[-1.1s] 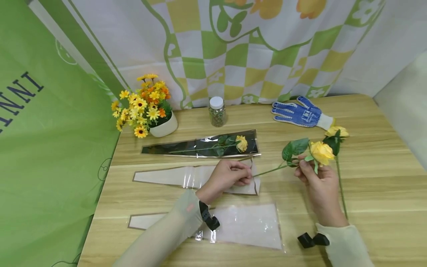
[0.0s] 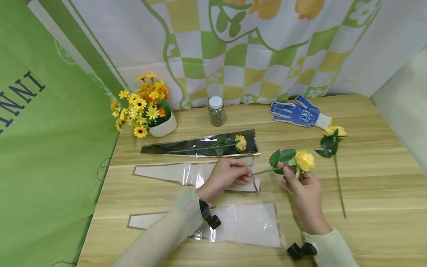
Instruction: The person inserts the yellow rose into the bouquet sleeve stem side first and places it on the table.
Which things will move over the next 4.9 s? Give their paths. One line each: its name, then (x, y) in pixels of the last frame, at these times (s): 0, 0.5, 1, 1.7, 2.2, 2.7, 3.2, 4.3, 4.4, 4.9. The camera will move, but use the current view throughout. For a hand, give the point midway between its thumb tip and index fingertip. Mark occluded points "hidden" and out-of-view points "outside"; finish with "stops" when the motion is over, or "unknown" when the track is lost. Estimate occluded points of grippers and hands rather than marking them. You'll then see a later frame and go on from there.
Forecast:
yellow rose: (282, 163) (279, 162) (276, 163) (268, 167) (263, 166) (260, 170) stops
right hand: (288, 164) (303, 160) (299, 162) (288, 165) (283, 167) (278, 168) (276, 169) (275, 170) (273, 171) (270, 171)

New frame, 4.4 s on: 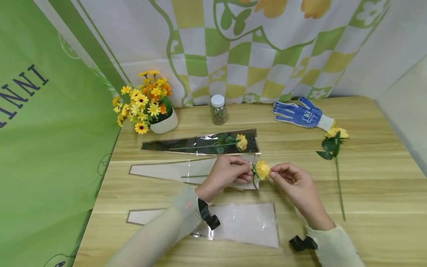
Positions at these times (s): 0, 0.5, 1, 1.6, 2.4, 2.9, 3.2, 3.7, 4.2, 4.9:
yellow rose: (259, 171) (258, 171) (255, 171) (255, 172) (192, 181) (189, 182) (189, 182) (222, 179) stops
clear pale pink bouquet sleeve: (193, 171) (194, 172) (193, 172) (193, 174) (192, 175) (190, 175) (191, 174) (186, 174) (184, 174) (178, 177)
left hand: (254, 167) (254, 167) (253, 167) (255, 168) (255, 169) (252, 166) (251, 165) (248, 155) (252, 158) (250, 153)
right hand: (274, 171) (270, 171) (264, 172) (261, 172) (261, 168) (259, 178) (257, 183) stops

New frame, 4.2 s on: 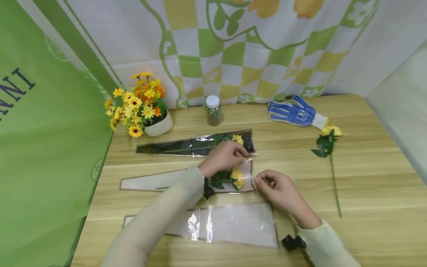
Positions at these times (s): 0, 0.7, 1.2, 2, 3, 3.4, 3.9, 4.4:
clear pale pink bouquet sleeve: (180, 177) (174, 180) (180, 174) (191, 177) stops
clear pale pink bouquet sleeve: (207, 224) (207, 224) (207, 224) (207, 224) (201, 231) (196, 225) (197, 224) (191, 219)
left hand: (248, 158) (246, 154) (249, 154) (245, 192) (259, 224) (253, 214) (262, 222) (258, 219)
right hand: (257, 181) (254, 183) (256, 184) (320, 160) (315, 166) (273, 208) (261, 205) (254, 209)

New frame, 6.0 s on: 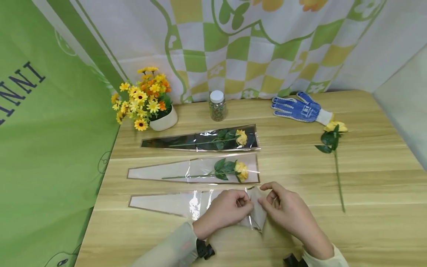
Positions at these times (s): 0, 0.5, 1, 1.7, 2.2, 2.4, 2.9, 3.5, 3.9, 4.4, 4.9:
yellow rose: (334, 149) (334, 149) (327, 148) (321, 160) (314, 171) (317, 174) (312, 190) (305, 190) (301, 192) (291, 195) (288, 193)
left hand: (251, 206) (257, 203) (261, 203) (263, 203) (264, 205) (263, 204) (263, 202) (265, 200) (265, 199) (268, 198) (265, 196)
right hand: (261, 194) (343, 145) (330, 149) (326, 161) (321, 176) (323, 180) (313, 192) (307, 194) (309, 194) (295, 197) (313, 194)

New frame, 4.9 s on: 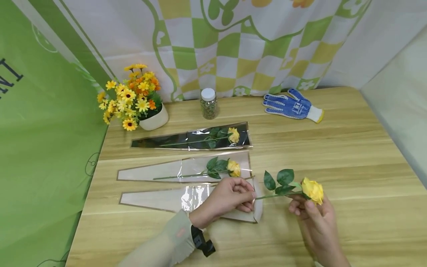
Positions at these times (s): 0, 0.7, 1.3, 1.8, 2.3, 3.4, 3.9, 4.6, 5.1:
yellow rose: (280, 191) (282, 193) (294, 191) (281, 193) (272, 194) (264, 192) stops
left hand: (258, 194) (260, 194) (258, 193) (266, 194) (264, 193) (261, 192) (263, 193) (266, 196) (266, 193)
right hand: (305, 190) (309, 195) (321, 191) (306, 195) (285, 197) (287, 196) (279, 195) (273, 194) (271, 194)

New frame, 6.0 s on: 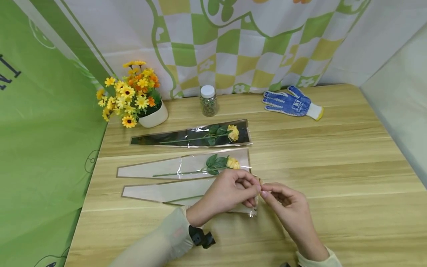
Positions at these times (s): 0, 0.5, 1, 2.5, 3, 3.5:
yellow rose: (193, 197) (193, 197) (210, 187) (191, 194) (230, 192) (233, 192)
left hand: (263, 189) (263, 190) (263, 191) (253, 185) (237, 186) (243, 190)
right hand: (264, 191) (262, 195) (259, 197) (253, 203) (262, 191) (262, 183)

